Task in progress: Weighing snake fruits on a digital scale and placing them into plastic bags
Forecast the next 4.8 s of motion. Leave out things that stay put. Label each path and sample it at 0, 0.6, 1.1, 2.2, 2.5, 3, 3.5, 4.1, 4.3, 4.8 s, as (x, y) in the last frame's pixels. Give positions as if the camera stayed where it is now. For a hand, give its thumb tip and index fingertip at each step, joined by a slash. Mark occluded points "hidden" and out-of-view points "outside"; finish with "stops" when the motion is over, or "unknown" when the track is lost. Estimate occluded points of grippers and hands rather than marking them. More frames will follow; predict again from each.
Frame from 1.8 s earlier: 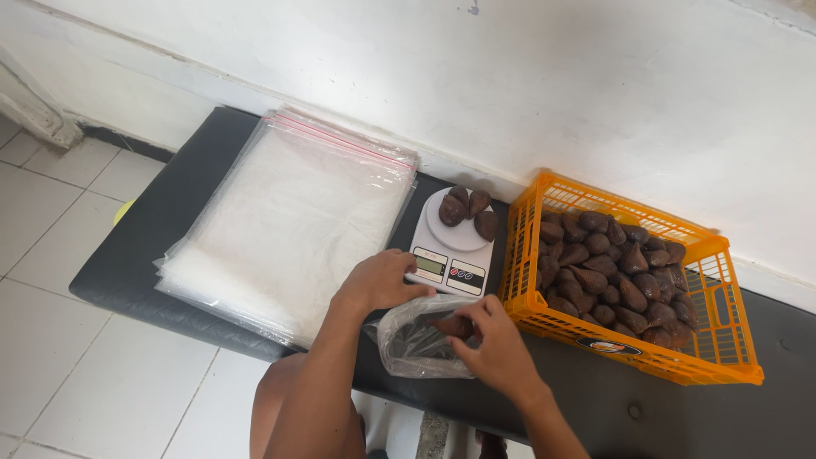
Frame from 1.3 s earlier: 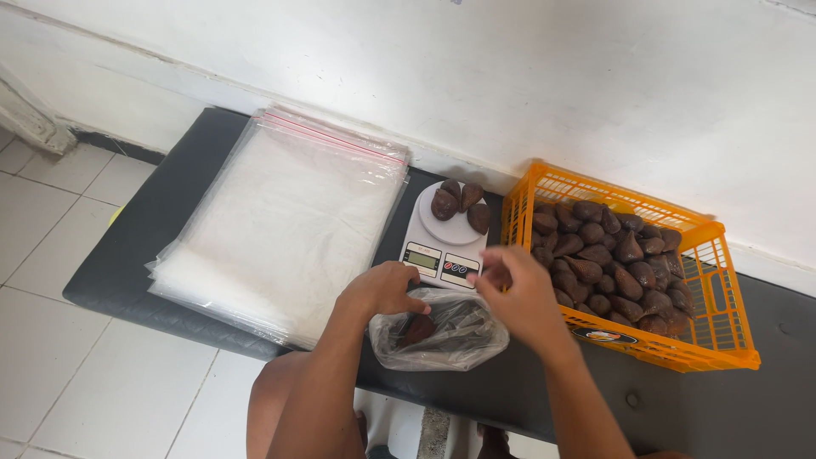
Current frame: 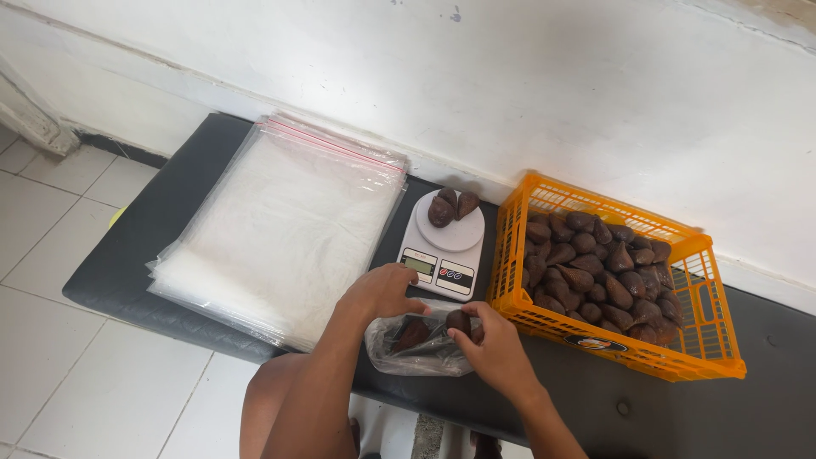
clear plastic zip bag: (418, 342) (426, 337) (431, 338) (427, 337) (427, 337) (439, 338) (440, 335) (437, 337) (419, 339) (430, 341)
brown snake fruit: (459, 323) (441, 342) stops
brown snake fruit: (440, 212) (440, 212) (438, 212) (468, 331) (458, 324) stops
brown snake fruit: (467, 203) (467, 203) (467, 203) (467, 203) (467, 203) (467, 203) (464, 206) (458, 265) (447, 313) (429, 321)
left hand: (428, 311)/(414, 282) (420, 303)/(410, 296) (420, 304)/(416, 291) (421, 307)/(413, 299) (421, 303)/(414, 299) (426, 301)/(421, 285) (422, 288)/(420, 272) (427, 298)/(420, 277) (414, 304)/(413, 289) (414, 299)/(412, 296)
right hand: (451, 332)/(460, 316) (455, 305)/(459, 286) (437, 228)/(442, 215) (478, 347)/(469, 326) (471, 348)/(469, 332) (482, 233)/(486, 211) (477, 227)/(465, 190) (456, 278)/(466, 249) (445, 331)/(449, 303) (452, 295)/(457, 273)

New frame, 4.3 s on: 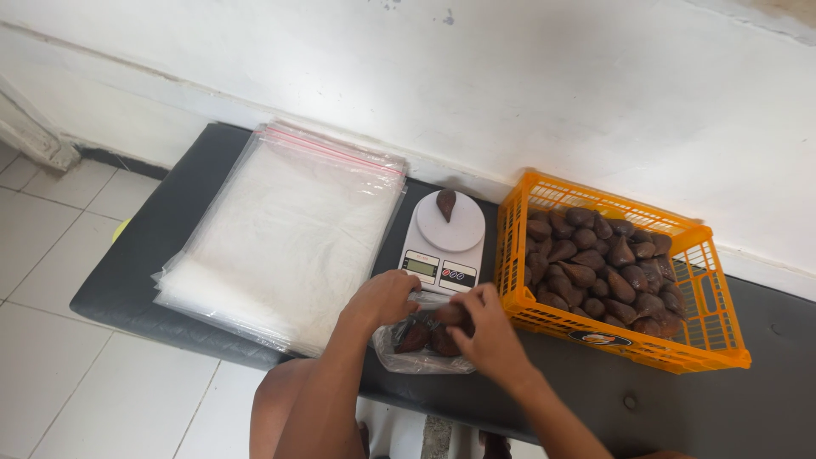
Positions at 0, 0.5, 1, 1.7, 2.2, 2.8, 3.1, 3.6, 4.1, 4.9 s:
clear plastic zip bag: (423, 340) (434, 342) (435, 340) (432, 341) (439, 340) (449, 336) (445, 334) (439, 333) (448, 337) (471, 339)
brown snake fruit: (412, 338) (412, 338) (412, 338) (412, 338) (412, 338) (416, 336) (419, 336) (412, 331) (419, 331) (434, 332)
brown snake fruit: (464, 324) (464, 324) (464, 324) (464, 324) (464, 324) (464, 324) (465, 323) (458, 321) (463, 330) (483, 345)
brown snake fruit: (450, 314) (432, 322) (432, 322) (432, 322) (432, 322) (438, 320) (441, 320) (434, 316) (443, 319) hidden
brown snake fruit: (446, 203) (446, 203) (445, 202) (445, 302) (431, 354) (415, 344) hidden hidden hidden hidden
left hand: (417, 306)/(416, 291) (417, 300)/(415, 298) (419, 303)/(415, 294) (424, 314)/(404, 300) (416, 337)/(388, 313) (412, 330)/(388, 326) (410, 318)/(393, 309) (395, 325)/(387, 311) (395, 323)/(399, 315) (419, 314)/(412, 319)
right hand: (449, 332)/(452, 303) (454, 295)/(458, 274) (439, 223)/(445, 192) (439, 313)/(442, 289) (445, 364)/(447, 339) (423, 352)/(421, 322) (497, 346)/(502, 320) (496, 319)/(486, 334) (500, 334)/(500, 345) (540, 344)/(533, 346)

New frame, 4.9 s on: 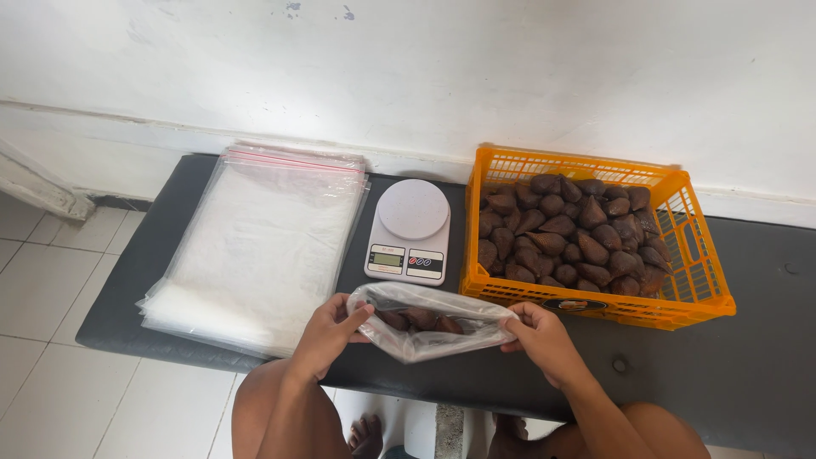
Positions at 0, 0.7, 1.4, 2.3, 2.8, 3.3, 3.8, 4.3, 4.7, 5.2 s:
clear plastic zip bag: (430, 323) (447, 325) (441, 325) (466, 340) (454, 315) (466, 315) (466, 319) (466, 316) (460, 320) (468, 323)
brown snake fruit: (449, 326) (471, 328) hidden hidden hidden hidden hidden hidden hidden hidden
left hand: (371, 305)/(368, 311) (378, 312)/(372, 314) (351, 308)/(356, 299) (411, 347)/(410, 332) (371, 307)/(387, 296) (384, 334)/(394, 301) (370, 310)/(384, 303) (378, 304)/(374, 293) (379, 313)/(401, 304) (378, 319)/(390, 311)
right hand: (501, 318)/(497, 321) (523, 312)/(524, 302) (524, 322)/(527, 330) (548, 320)/(534, 310) (557, 307)/(524, 295) (547, 327)/(528, 302) (565, 319)/(552, 309) (548, 329)/(541, 294) (551, 327)/(539, 310) (566, 316)/(560, 312)

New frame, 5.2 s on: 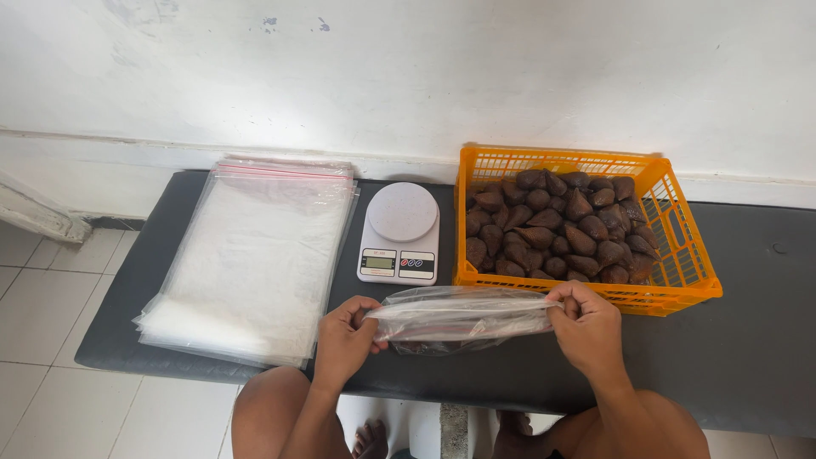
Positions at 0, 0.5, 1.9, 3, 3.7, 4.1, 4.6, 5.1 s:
clear plastic zip bag: (459, 320) (463, 320) (474, 337) (475, 333) (483, 317) (492, 326) (483, 340) (500, 338)
left hand: (370, 322)/(382, 313) (367, 326)/(379, 307) (362, 325)/(375, 313) (377, 329)/(384, 314) (386, 293)/(396, 272) (391, 336)/(397, 305) (383, 345)/(383, 322) (365, 313)/(378, 297)
right hand: (554, 308)/(548, 304) (562, 297)/(546, 277) (583, 333)/(587, 328) (574, 319)/(591, 307) (598, 303)/(600, 292) (599, 322)/(578, 303) (597, 340)/(589, 321) (661, 331)/(646, 320)

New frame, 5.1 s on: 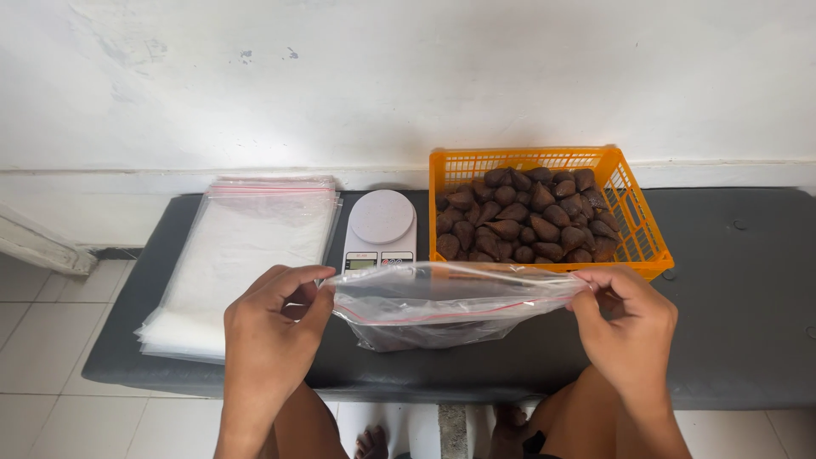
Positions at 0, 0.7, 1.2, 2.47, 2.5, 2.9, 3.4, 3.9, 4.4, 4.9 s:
clear plastic zip bag: (446, 305) (419, 290) (416, 297) (431, 312) (431, 315) (432, 317) (436, 282) (426, 287) (381, 294) (409, 280)
left hand: (326, 289)/(336, 275) (330, 286)/(335, 246) (281, 268)/(291, 245) (303, 279)/(307, 255) (308, 279)/(310, 250) (296, 275)/(302, 259) (316, 193)/(313, 183) (285, 247)/(288, 239) (497, 317)/(489, 316) (496, 327)/(518, 327)
right hand: (589, 290)/(575, 281) (518, 243)/(512, 236) (555, 263)/(546, 246) (564, 279)/(589, 261) (565, 276)/(589, 256) (590, 286)/(606, 272) (565, 243)/(564, 216) (558, 270)/(575, 256) (536, 318)/(536, 319) (560, 323)/(555, 324)

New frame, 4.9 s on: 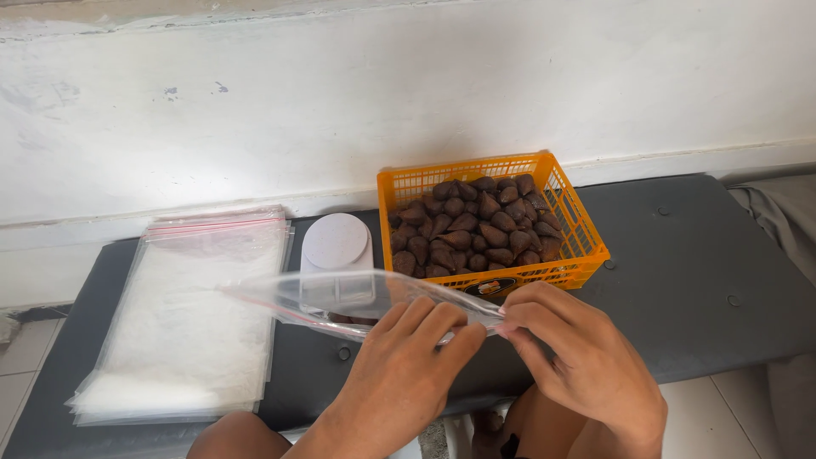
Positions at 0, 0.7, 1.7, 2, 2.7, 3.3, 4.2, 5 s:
clear plastic zip bag: (361, 303) (381, 308) (409, 352) (420, 375) (408, 319) (371, 295) (386, 295) (397, 317)
left hand: (451, 339)/(471, 336) (237, 317)/(220, 293) (301, 346)/(296, 329) (336, 401)/(332, 348) (303, 308)/(326, 338) (265, 291)/(294, 288) (253, 295)/(265, 288) (268, 350)/(275, 323)
right hand: (510, 327)/(506, 328) (515, 278)/(533, 262) (500, 323)/(492, 308) (454, 360)/(444, 322) (454, 300)/(455, 296) (496, 254)/(492, 254) (519, 254)/(535, 236) (520, 300)/(515, 285)

